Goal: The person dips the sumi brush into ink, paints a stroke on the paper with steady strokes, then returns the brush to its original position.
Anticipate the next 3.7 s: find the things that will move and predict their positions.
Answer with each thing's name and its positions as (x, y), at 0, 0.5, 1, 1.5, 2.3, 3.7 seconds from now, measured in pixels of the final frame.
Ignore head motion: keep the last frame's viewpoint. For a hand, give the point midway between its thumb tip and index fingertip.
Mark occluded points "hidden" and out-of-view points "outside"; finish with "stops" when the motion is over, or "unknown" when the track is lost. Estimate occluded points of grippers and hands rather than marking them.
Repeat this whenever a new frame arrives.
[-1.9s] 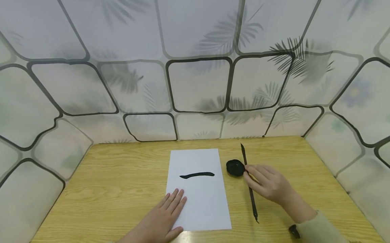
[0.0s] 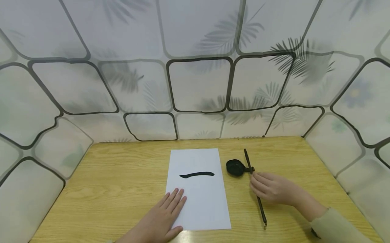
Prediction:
right hand: (253, 184) (251, 187) (250, 190) (252, 191) stops

